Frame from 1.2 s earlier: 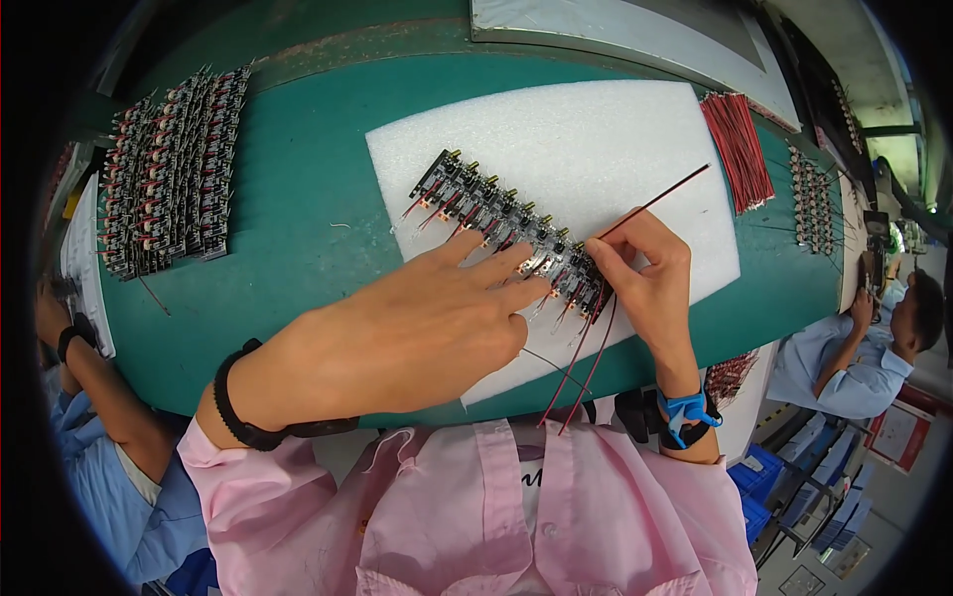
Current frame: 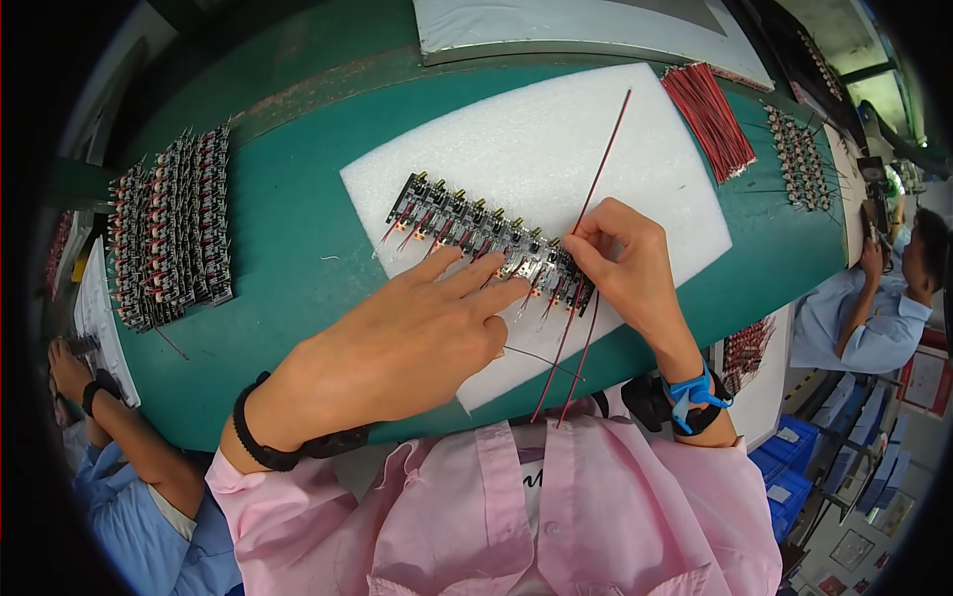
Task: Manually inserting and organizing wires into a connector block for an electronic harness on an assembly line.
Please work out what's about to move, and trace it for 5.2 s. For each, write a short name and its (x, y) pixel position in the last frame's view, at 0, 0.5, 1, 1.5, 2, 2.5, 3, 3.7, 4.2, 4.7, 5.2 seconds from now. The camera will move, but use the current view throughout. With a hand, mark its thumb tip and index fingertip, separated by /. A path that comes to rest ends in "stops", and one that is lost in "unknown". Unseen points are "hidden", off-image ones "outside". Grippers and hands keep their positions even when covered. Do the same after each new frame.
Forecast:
red and black wire: (602, 164) (592, 164) (603, 203) (593, 222) (601, 171) (610, 93) (592, 173) (625, 174) (631, 189) (639, 155) (619, 190)
left hand: (475, 352)/(462, 345) (475, 352)/(462, 345) (470, 352)/(462, 346) (479, 350)/(467, 343) (461, 351)/(441, 336) (609, 123)/(639, 149) (578, 167)/(599, 180) (550, 240)/(546, 252) (552, 245)/(539, 261) (540, 253)/(530, 264) (534, 260)/(527, 259)
right hand: (572, 241)/(581, 244) (571, 242)/(581, 241) (578, 244)/(578, 235) (575, 246)/(576, 237) (579, 263)/(574, 248) (560, 222)/(551, 226) (552, 197)/(540, 200) (576, 221)/(569, 224) (571, 226)/(566, 228) (563, 235)/(564, 238) (559, 247)/(563, 249)

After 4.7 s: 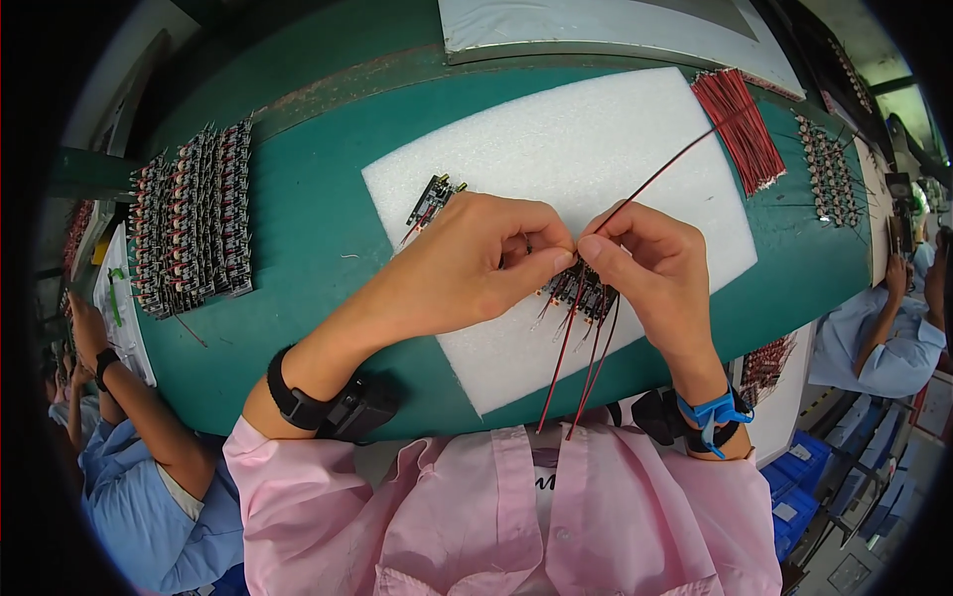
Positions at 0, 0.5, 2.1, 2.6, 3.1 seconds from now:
red and black wire: (666, 165) (644, 201) (631, 196) (620, 200) (619, 196)
left hand: (561, 262)/(550, 272) (554, 269)/(548, 267) (503, 277)/(498, 262) (503, 277)/(493, 267) unknown

